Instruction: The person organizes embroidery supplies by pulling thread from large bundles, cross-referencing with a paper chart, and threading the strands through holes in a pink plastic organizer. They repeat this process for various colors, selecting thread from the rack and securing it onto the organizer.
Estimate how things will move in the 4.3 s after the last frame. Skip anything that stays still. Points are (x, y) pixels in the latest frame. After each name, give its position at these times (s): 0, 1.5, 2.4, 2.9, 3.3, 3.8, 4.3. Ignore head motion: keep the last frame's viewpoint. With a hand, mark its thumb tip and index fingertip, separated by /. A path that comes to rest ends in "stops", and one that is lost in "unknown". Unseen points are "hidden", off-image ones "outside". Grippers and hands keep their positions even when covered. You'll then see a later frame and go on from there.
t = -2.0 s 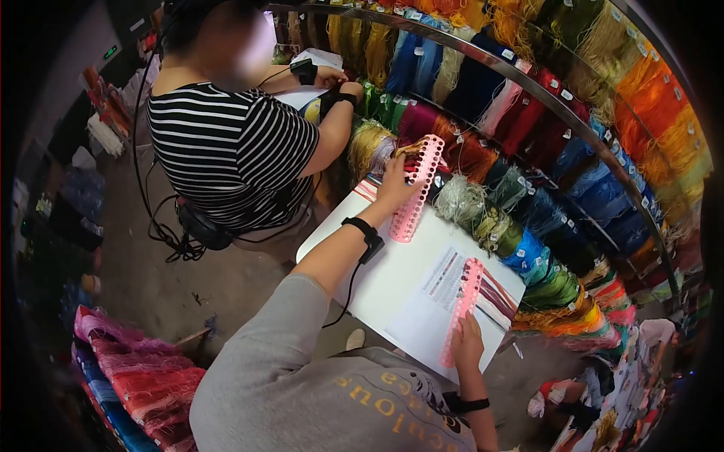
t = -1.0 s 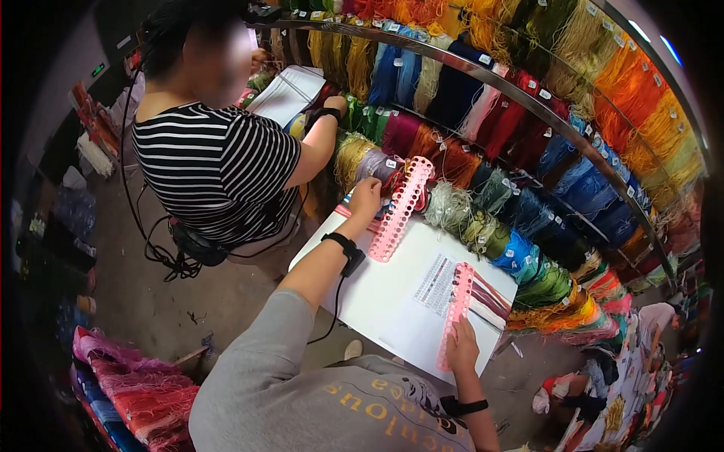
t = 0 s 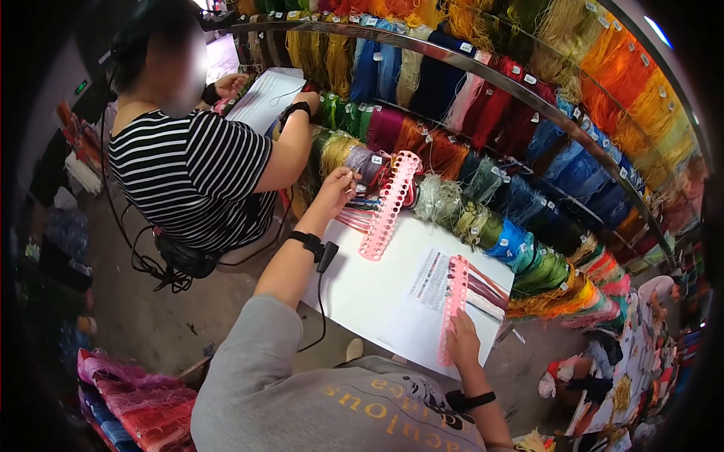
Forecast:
gray-lavender thread strands: (358, 188) (415, 236) (537, 382) (541, 369) (535, 376) (549, 373) (548, 362)
left hand: (351, 175)/(354, 174) (376, 227)/(385, 202) (354, 170)/(350, 170) (364, 180)/(360, 179) (356, 180)/(353, 180) (357, 180)/(354, 182) (360, 196)/(363, 198)
right hand: (451, 331)/(454, 318) (435, 272)/(435, 277) (611, 386)/(609, 379) (606, 380)/(604, 373) (605, 381)/(601, 375) (606, 370)/(603, 363) (586, 353)/(583, 350)

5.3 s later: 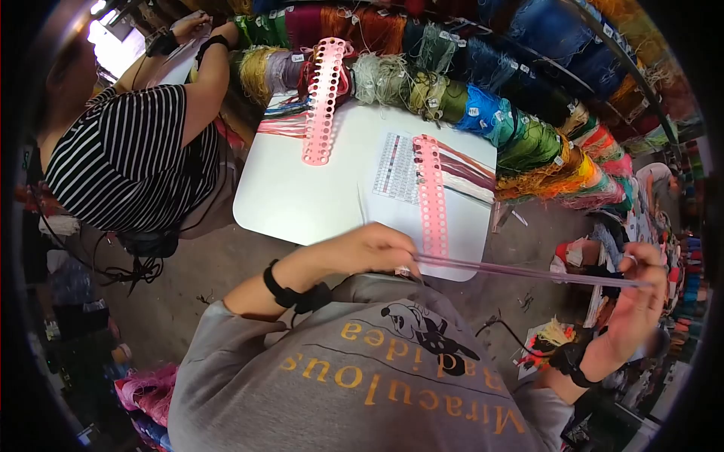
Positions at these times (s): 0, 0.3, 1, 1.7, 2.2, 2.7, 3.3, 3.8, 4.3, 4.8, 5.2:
pink plastic thread organizer: (431, 198) (431, 198) (442, 205) (446, 207) (445, 209) (443, 207) (437, 211) (441, 201) (579, 249) (428, 223) (332, 390)
printed paper color chart: (416, 200) (416, 200) (416, 200) (416, 200) (416, 200) (416, 200) (416, 200) (416, 200) (413, 215) (396, 235) (273, 397)
gray-lavender thread strands: (526, 272) (496, 250) (449, 193) (443, 196) (443, 189) (415, 189) (353, 220) (343, 213) (510, 185) hidden hidden
left hand: (413, 266)/(415, 276) (373, 206)/(378, 209) (434, 200)/(439, 199) (434, 194)/(437, 198) (441, 196)/(450, 186) (387, 187)/(397, 199) (342, 223)/(340, 226) (392, 267)/(401, 251) (378, 261)/(363, 265) (353, 293)/(356, 298) (322, 451)/(322, 446)
right hand: (651, 287)/(638, 282) (662, 308)/(656, 309) (445, 193)/(442, 194) (447, 198)/(451, 191) (452, 202)/(454, 196) (439, 207)/(448, 190) (436, 211)/(442, 193) (446, 230)/(456, 205) (592, 248)/(597, 239) (457, 241)/(446, 219) (358, 400)/(344, 388)

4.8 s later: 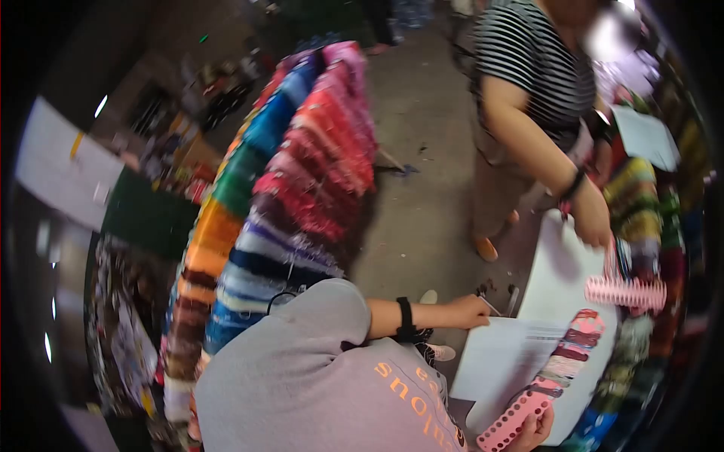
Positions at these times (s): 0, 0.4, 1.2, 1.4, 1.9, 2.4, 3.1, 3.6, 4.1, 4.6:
pink plastic thread organizer: (541, 390) (417, 297) (207, 242) (220, 261) stops
printed paper color chart: (511, 359) (327, 216) (199, 260) (205, 261) (213, 258) stops
dark purple thread strands: hidden hidden hidden hidden (264, 200) (270, 198) (280, 203) (281, 203) (284, 204) (328, 208)
left hand: (486, 322)/(478, 323) (298, 255)/(304, 256) (215, 296)/(218, 293) (219, 300)/(220, 298) (208, 268)/(198, 262) (261, 203)/(267, 199) (259, 190)/(251, 187) (258, 190)/(254, 193) stops
right hand: (529, 415)/(544, 405) (419, 327)/(422, 312) (207, 248)/(199, 238) (219, 252)/(215, 246) (263, 200)/(265, 198) (274, 192)/(276, 193) (285, 191)/(287, 198) (288, 188)/(291, 196) (290, 191)/(292, 197) (345, 196)/(352, 199)

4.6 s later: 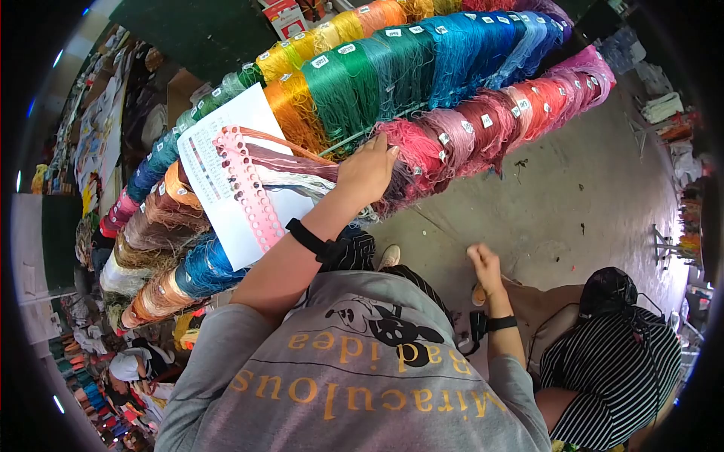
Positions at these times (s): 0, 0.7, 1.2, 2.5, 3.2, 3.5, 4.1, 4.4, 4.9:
pink plastic thread organizer: (249, 190) (249, 190) (249, 190) (249, 190) (249, 190) (249, 190) (256, 204) (264, 202) (266, 198)
dark purple thread strands: (443, 229) (451, 234) (419, 201) (471, 252) (446, 273) (424, 247) (247, 201) stops
left hand: (394, 150)/(381, 134) (395, 150)/(381, 134) (395, 150)/(381, 135) (396, 151)/(382, 137) (446, 252)/(460, 247) (327, 272)/(331, 285) (219, 227)/(234, 215) (232, 212)/(245, 207) (234, 204)/(245, 196)
right hand: (475, 249)/(475, 255) (458, 229)/(454, 230) (419, 198)/(420, 198) (523, 290)/(520, 297) (456, 281)/(453, 284) (563, 216)/(552, 211) (254, 198)/(252, 193) (241, 200)/(242, 197) (237, 203)/(243, 199)

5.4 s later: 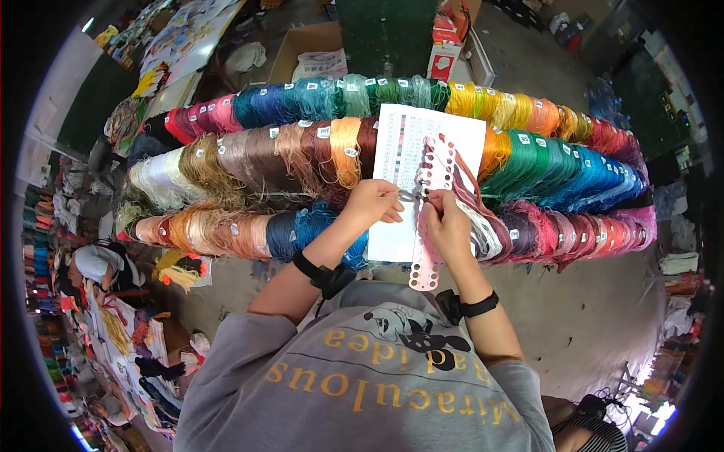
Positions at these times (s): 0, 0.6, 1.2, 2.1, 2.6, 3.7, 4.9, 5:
pink plastic thread organizer: (431, 212) (431, 213) (432, 214) (436, 213) (498, 214) (465, 195) stops
dark purple thread strands: (411, 197) (406, 189) (381, 184) (396, 201) (426, 207) (418, 215) stops
left hand: (397, 191)/(400, 195) (387, 182)/(403, 175) (315, 172)/(332, 180) (374, 191)/(369, 189) (377, 193)/(374, 198) (372, 196)/(372, 197) (479, 209)/(486, 191) (526, 228)/(535, 213)
right hand: (429, 206)/(435, 197) (431, 206)/(434, 200) (421, 215)/(434, 197) (426, 231)/(449, 199) (488, 227)/(512, 208) (517, 270)/(518, 265) (569, 262)/(566, 261) (568, 263)/(566, 261)

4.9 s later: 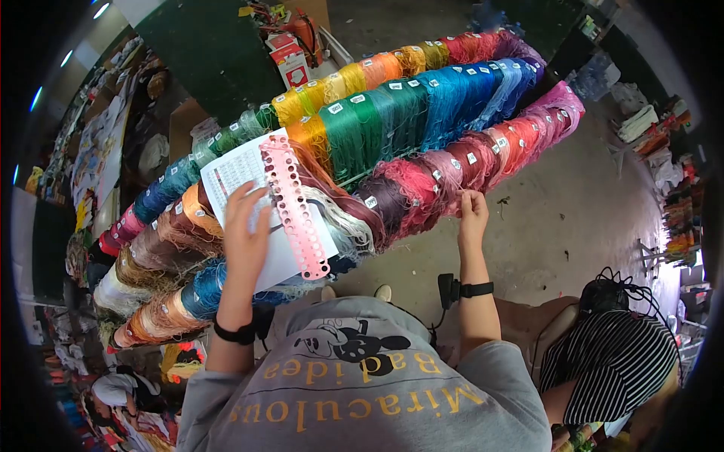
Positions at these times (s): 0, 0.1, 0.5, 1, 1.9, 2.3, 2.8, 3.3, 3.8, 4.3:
light pink thread strands: hidden hidden (456, 189) (451, 214) (457, 200) (456, 195) (461, 197) (451, 281) (446, 282) (338, 285)
left hand: (267, 210)/(265, 191) (327, 198)/(330, 178) (441, 182)/(449, 156) (439, 189)/(448, 157) stops
right hand: (463, 193)/(460, 193) (463, 194)/(460, 193) (457, 191)/(457, 192) (460, 228)/(458, 234) (461, 202)/(460, 203) (460, 199)/(460, 200) (473, 207)/(469, 209) (462, 336)/(465, 338) (446, 294)/(446, 299) (412, 215)/(405, 216)

